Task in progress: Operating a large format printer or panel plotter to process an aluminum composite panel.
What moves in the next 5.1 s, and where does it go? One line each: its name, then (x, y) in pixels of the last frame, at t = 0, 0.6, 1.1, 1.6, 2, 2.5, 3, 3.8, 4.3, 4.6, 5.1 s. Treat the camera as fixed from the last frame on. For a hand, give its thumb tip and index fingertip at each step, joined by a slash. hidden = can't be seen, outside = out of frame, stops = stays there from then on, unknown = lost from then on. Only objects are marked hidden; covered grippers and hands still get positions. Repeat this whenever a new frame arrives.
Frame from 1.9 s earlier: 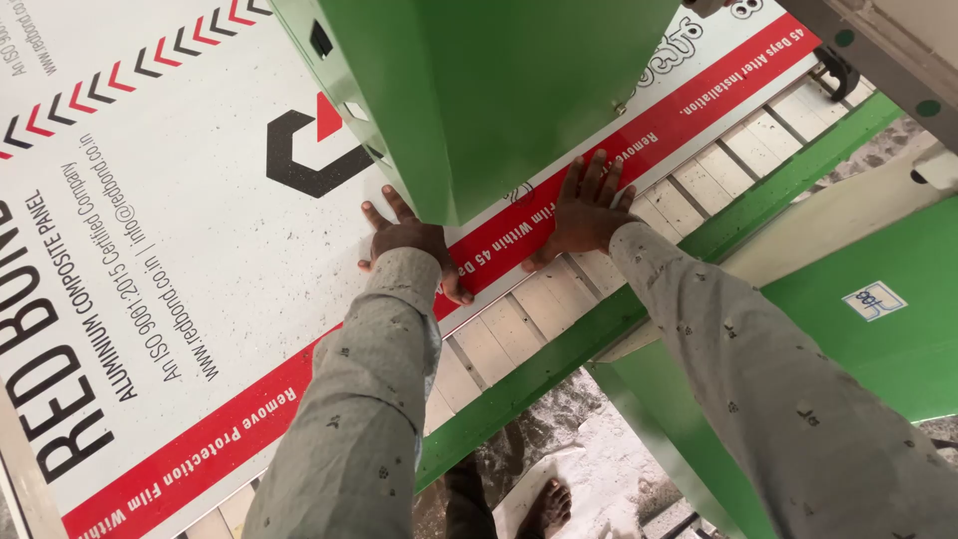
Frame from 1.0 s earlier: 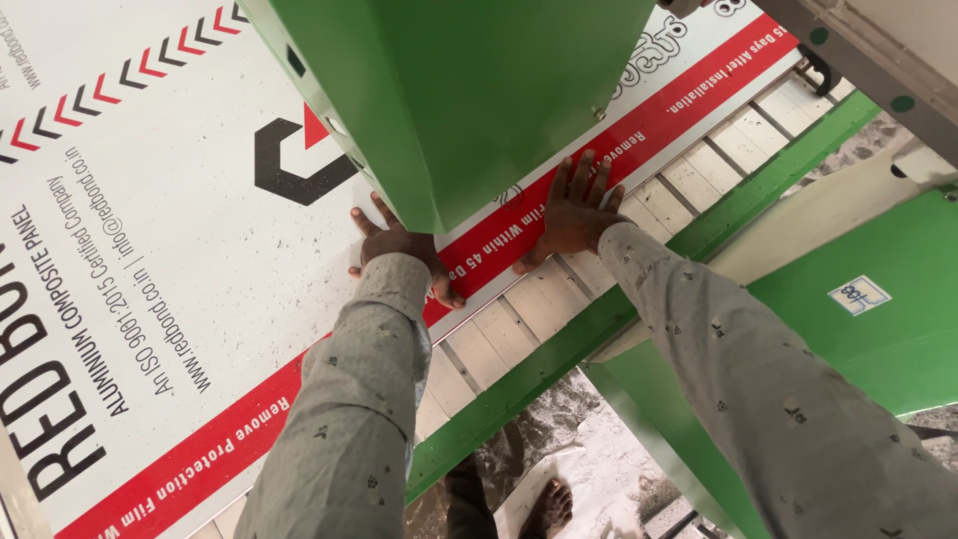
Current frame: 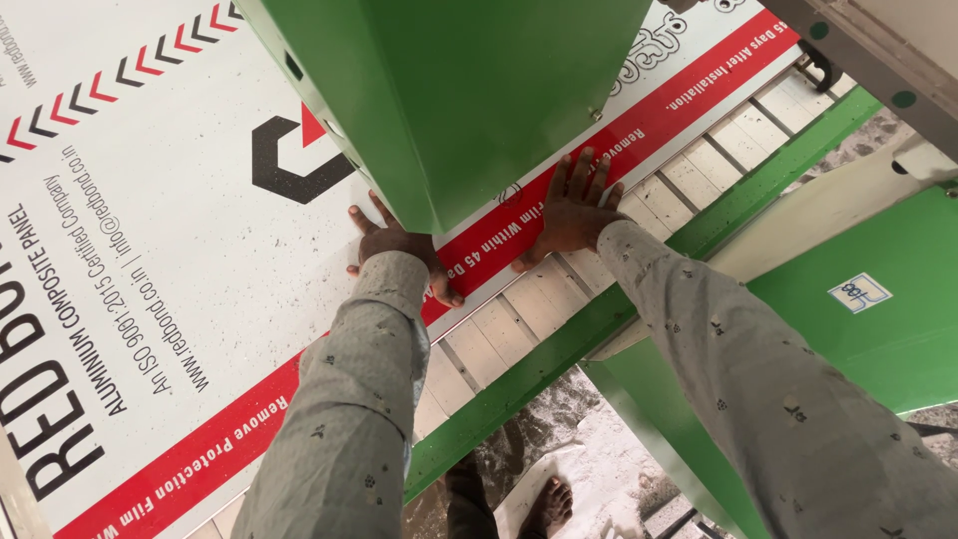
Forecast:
left hand: (453, 314)/(428, 194) (457, 312)/(426, 192) (456, 313)/(424, 196) (460, 309)/(420, 216) (469, 312)/(414, 204) (459, 323)/(411, 211) (460, 317)/(389, 214) (465, 313)/(393, 215) (460, 244)/(463, 246) (468, 303)/(460, 304) (439, 309)/(414, 285)

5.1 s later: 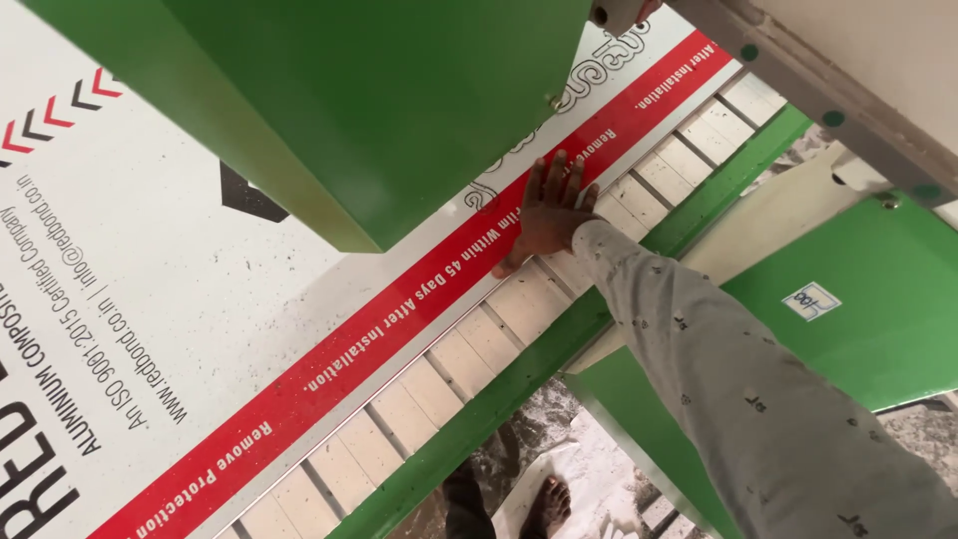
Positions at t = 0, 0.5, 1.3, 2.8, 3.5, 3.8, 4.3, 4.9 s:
left hand: (406, 323)/(380, 300) (390, 334)/(351, 281) (426, 332)/(373, 213) (417, 341)/(387, 231) (416, 342)/(367, 222) (413, 336)/(358, 222) (413, 330)/(356, 216) (407, 332)/(351, 216)
right hand: (498, 277)/(543, 161) (504, 275)/(547, 161) (506, 276)/(550, 165) (499, 277)/(547, 165) (481, 273)/(534, 177) (487, 282)/(534, 177) (489, 271)/(531, 167) (480, 278)/(522, 167)

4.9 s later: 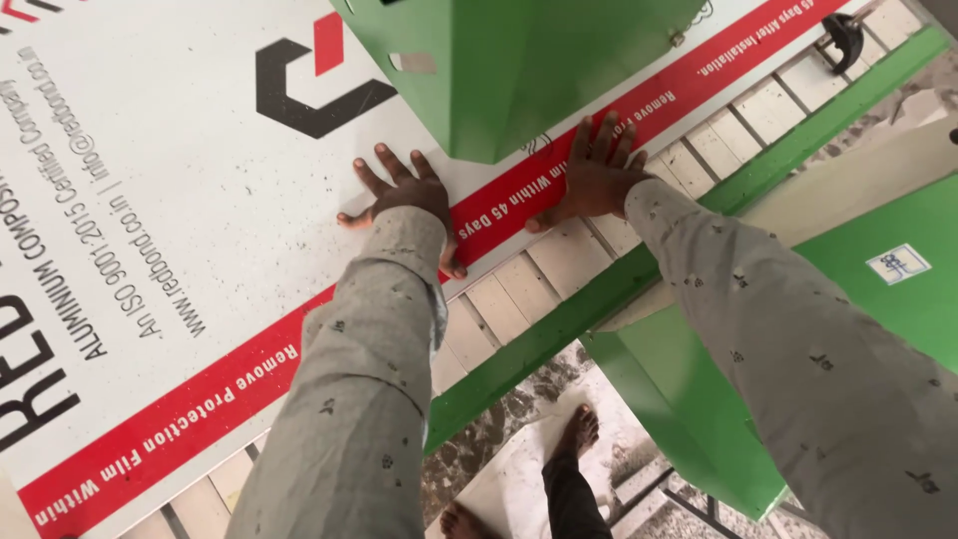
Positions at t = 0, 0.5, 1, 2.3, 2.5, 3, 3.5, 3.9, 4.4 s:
left hand: (467, 277)/(415, 151) (469, 279)/(418, 153) (469, 278)/(418, 152) (472, 278)/(420, 147) (470, 278)/(420, 147) (470, 275)/(421, 146) (477, 269)/(425, 136) (472, 272)/(433, 140) (471, 282)/(438, 160)

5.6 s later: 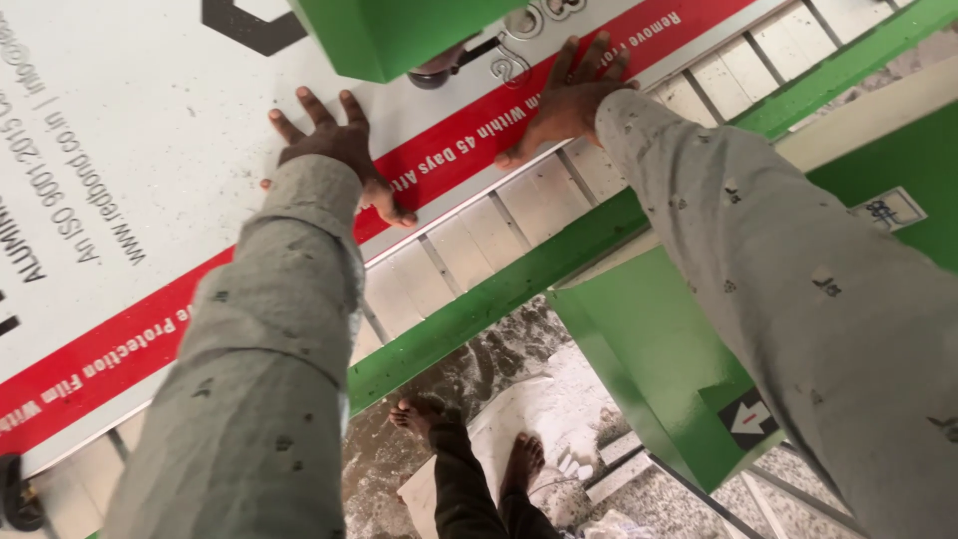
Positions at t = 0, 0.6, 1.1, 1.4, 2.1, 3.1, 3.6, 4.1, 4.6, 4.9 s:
left hand: (413, 229)/(347, 94) (412, 234)/(347, 97) (414, 231)/(346, 97) (420, 213)/(338, 92) (430, 113)/(418, 97) unknown

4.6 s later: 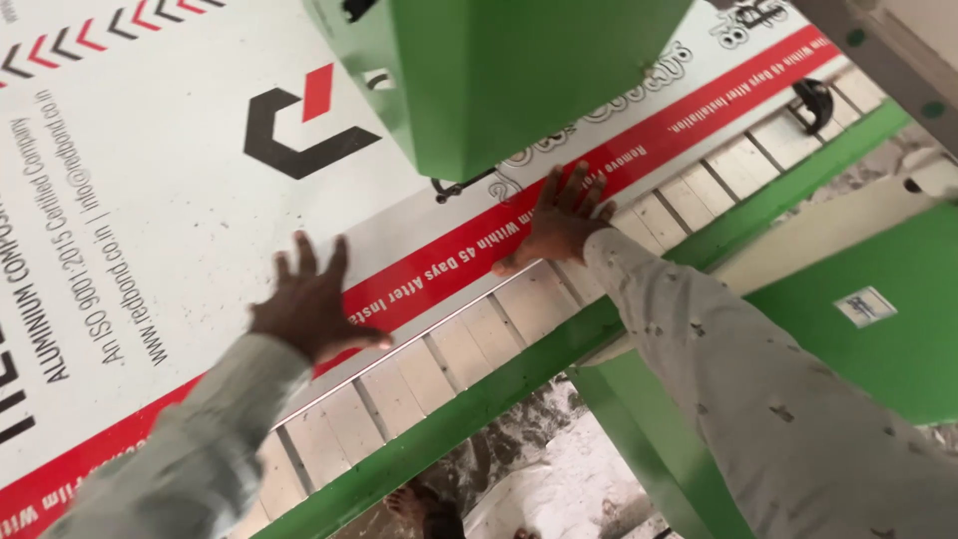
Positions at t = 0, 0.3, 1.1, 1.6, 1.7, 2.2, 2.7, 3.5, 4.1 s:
left hand: (395, 350)/(340, 233) (400, 342)/(346, 228) (399, 337)/(345, 220) (396, 337)/(347, 217) (395, 338)/(347, 219) (392, 341)/(342, 219) (395, 340)/(343, 218) (390, 346)/(347, 220) (423, 308)/(358, 211)
right hand: (497, 273)/(560, 168) (500, 274)/(561, 168) (504, 272)/(562, 165) (503, 271)/(562, 165) (504, 271)/(559, 165) (502, 271)/(557, 163) (504, 271)/(556, 165) (563, 214)/(565, 203) (550, 176)/(574, 161)

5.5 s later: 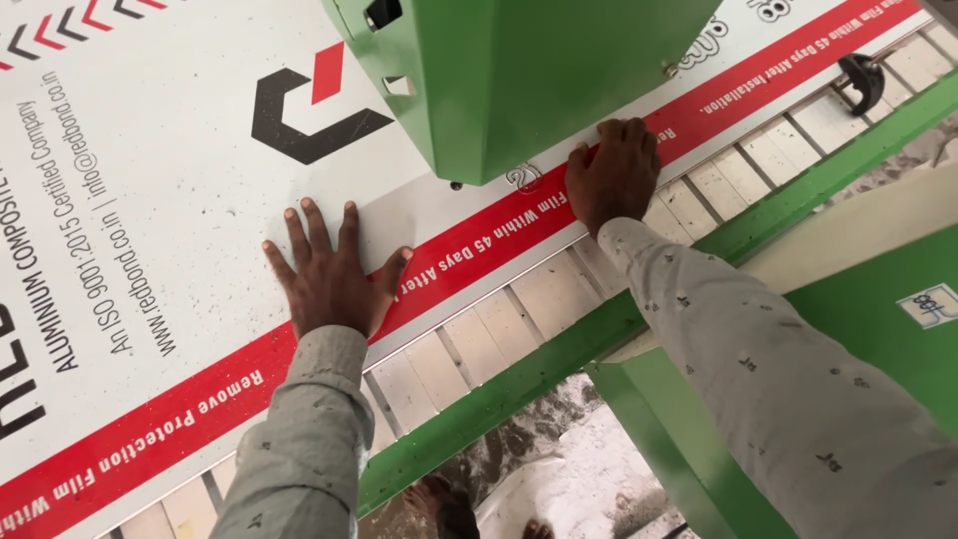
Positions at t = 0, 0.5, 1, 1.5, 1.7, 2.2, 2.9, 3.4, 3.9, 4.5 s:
left hand: (408, 253)/(346, 206) (407, 247)/(390, 206) stops
right hand: (583, 145)/(604, 134) (562, 150)/(598, 126) (562, 145)/(598, 119) stops

